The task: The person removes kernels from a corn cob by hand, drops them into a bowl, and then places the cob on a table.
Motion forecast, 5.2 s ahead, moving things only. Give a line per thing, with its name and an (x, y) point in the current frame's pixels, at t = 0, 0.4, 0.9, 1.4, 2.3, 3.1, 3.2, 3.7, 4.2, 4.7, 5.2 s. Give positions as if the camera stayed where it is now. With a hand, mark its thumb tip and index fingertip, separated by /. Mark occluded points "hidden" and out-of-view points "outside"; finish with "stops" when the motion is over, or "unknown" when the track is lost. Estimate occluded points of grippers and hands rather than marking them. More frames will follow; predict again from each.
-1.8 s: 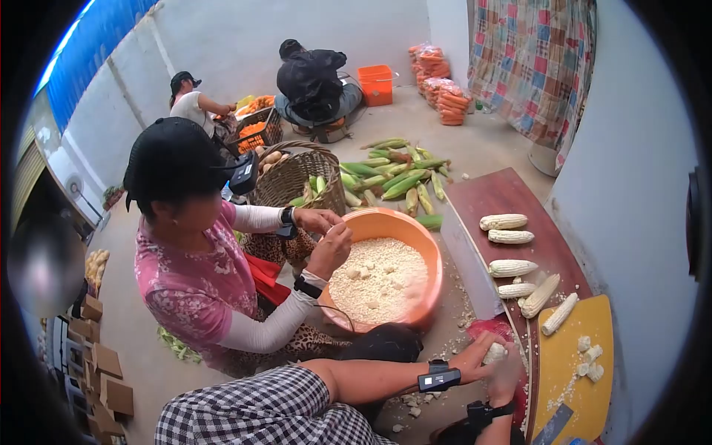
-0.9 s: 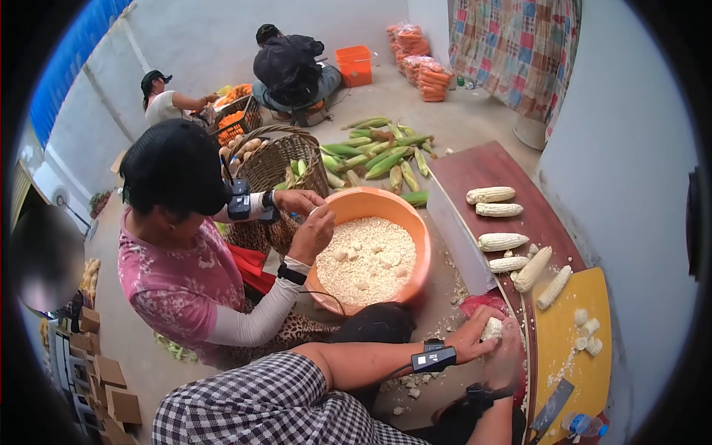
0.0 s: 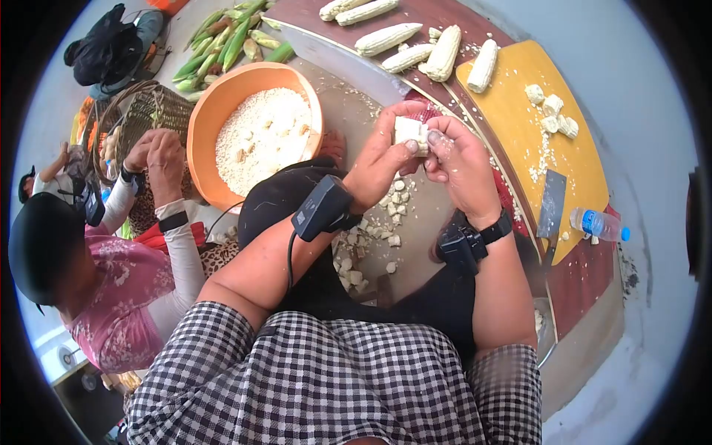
short white corn cob piece: (411, 136) (413, 138) (410, 138) (405, 133) (397, 125) (394, 125) (395, 123) (393, 121) (389, 123) (390, 120) (396, 127)
left hand: (415, 144)/(420, 106) (414, 149)/(422, 111) (417, 162)/(427, 110) (410, 152)/(413, 101) (402, 143)/(406, 102) (403, 141)/(406, 106) (403, 139)/(408, 108) (402, 136)/(407, 102) (396, 139)/(403, 109) (384, 120)/(409, 101) (400, 138)/(413, 110)
right hand: (433, 133)/(426, 133) (431, 140)/(428, 135) (430, 136)/(423, 128) (423, 128)/(419, 127) (420, 124)/(409, 118) (411, 132)/(412, 116) (413, 131)/(411, 115) (414, 121)/(413, 117) (407, 118)/(402, 119) (407, 126)/(406, 122) (421, 111)/(413, 123)

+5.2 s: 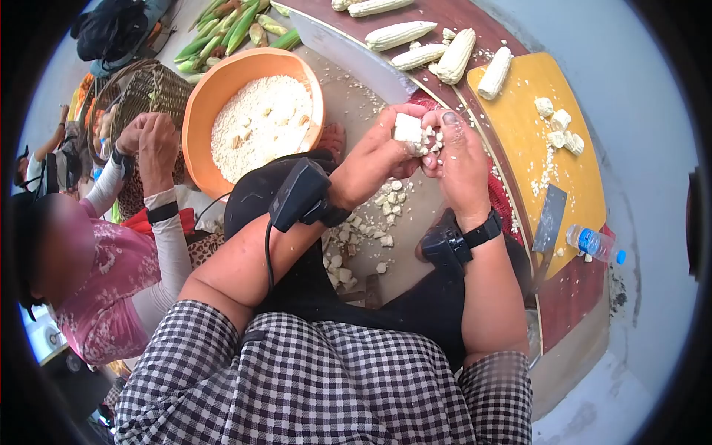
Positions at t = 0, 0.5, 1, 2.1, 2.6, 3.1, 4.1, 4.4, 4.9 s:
left hand: (412, 143)/(427, 114) (409, 148)/(420, 108) (410, 153)/(423, 110) (411, 157)/(425, 115) (406, 152)/(418, 103) (406, 154)/(419, 102) (415, 146)/(423, 93) (419, 155)/(417, 95) (419, 161)/(432, 108)
right hand: (437, 117)/(426, 129) (428, 122)/(423, 126) (426, 132)/(422, 129) (435, 118)/(423, 122) (429, 126)/(422, 124) (427, 118)/(414, 118) (445, 112)/(434, 111) (443, 125)/(434, 127) (443, 125)/(434, 127)

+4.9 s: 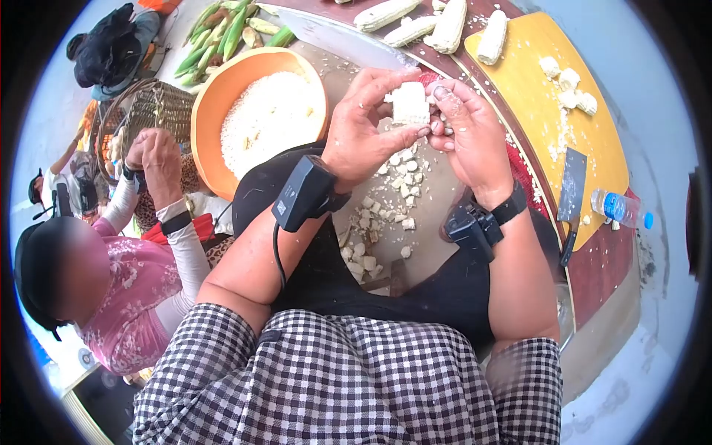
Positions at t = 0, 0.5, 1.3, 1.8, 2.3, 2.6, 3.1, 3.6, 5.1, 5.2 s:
short white corn cob piece: (409, 105) (406, 108) (401, 105) (385, 94) (376, 106) (376, 110) (378, 111) (367, 103) (375, 115) (376, 116)
left hand: (420, 134)/(422, 74) (423, 132)/(417, 80) (419, 132)/(415, 80) (408, 118)/(398, 69) (401, 113)/(406, 96) (406, 113)/(408, 107) (403, 119)/(402, 112) (387, 97)/(393, 91) (371, 80)/(391, 94) (362, 83)/(397, 91)
right hand: (438, 91)/(429, 95) (434, 96)/(429, 96) (428, 98)/(421, 99) (436, 100)/(424, 95) (438, 95)/(431, 88) (426, 101)/(420, 100) (422, 104)/(416, 104) (432, 98)/(423, 93) (430, 94)/(420, 91) (437, 92)/(426, 91)

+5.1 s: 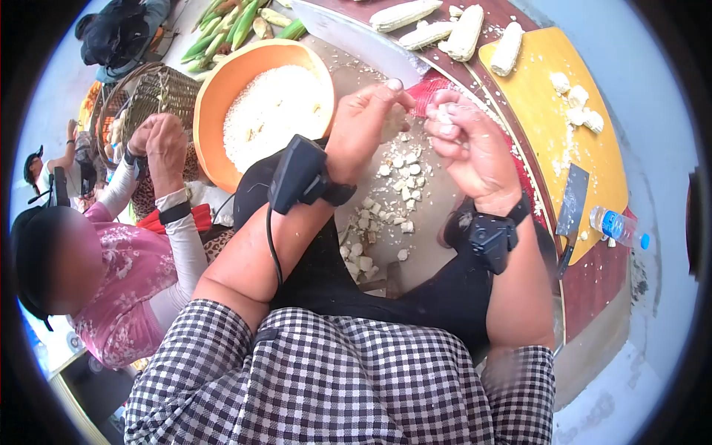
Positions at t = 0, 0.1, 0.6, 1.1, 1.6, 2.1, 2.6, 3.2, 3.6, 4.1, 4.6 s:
short white corn cob piece: (393, 120) (394, 121) (413, 110) (419, 109) (415, 105) (421, 110) (425, 114) (425, 118) (423, 113) (420, 109) (415, 107)
left hand: (392, 84)/(410, 100) (383, 87)/(416, 98) (417, 133)/(427, 82) (425, 131)/(426, 84) (422, 127)/(422, 83) (430, 134)/(430, 86) (427, 139)/(432, 88) (429, 143)/(435, 92) (428, 139)/(433, 88) (429, 133)/(432, 83) (427, 128)/(429, 83)
right hand: (452, 106)/(442, 102) (459, 104)/(448, 102) (437, 109)/(435, 111) (442, 104)/(437, 106) (436, 101)/(433, 106) (448, 97)/(439, 102) stops

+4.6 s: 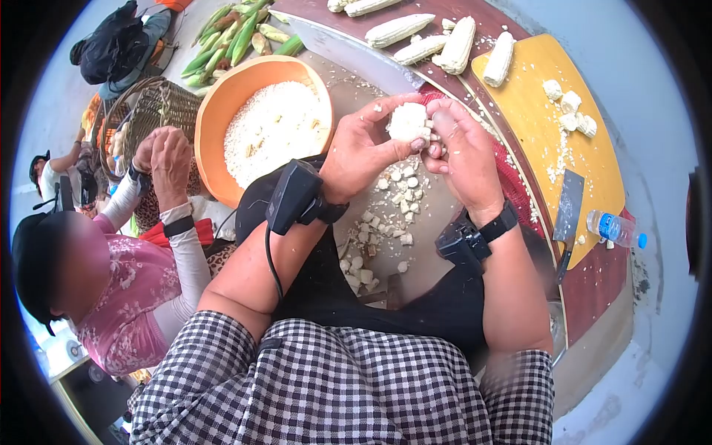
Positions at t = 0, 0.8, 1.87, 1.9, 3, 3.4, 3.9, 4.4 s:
left hand: (420, 144)/(421, 100) (420, 145)/(419, 105) (422, 159)/(425, 105) (422, 159)/(425, 104) (422, 151)/(421, 110) (421, 144)/(421, 104) (425, 159)/(427, 106) (420, 161)/(424, 110)
right hand: (437, 114)/(428, 115) (432, 115)/(424, 120) (443, 116)/(447, 122) (445, 115)/(449, 122) (437, 118)/(433, 116) (451, 117)/(445, 114) (438, 121)/(434, 124) (437, 123)/(429, 124)

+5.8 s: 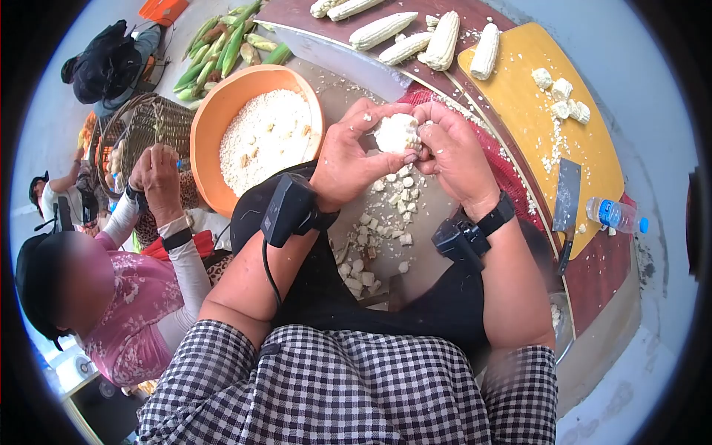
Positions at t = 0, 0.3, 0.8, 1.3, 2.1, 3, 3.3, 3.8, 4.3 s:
left hand: (408, 158)/(408, 113) (407, 149)/(407, 109) (405, 148)/(409, 120) (403, 159)/(409, 126) (406, 172)/(406, 120) (400, 148)/(396, 103) (405, 157)/(404, 117) (402, 157)/(404, 120) (406, 155)/(408, 113)
right hand: (416, 122)/(412, 127) (415, 115)/(411, 122) (412, 114)/(402, 119) (406, 130)/(403, 126) (419, 122)/(404, 124) (438, 106)/(419, 117) (423, 108)/(408, 120) (423, 110)/(408, 122) (426, 102)/(404, 112)

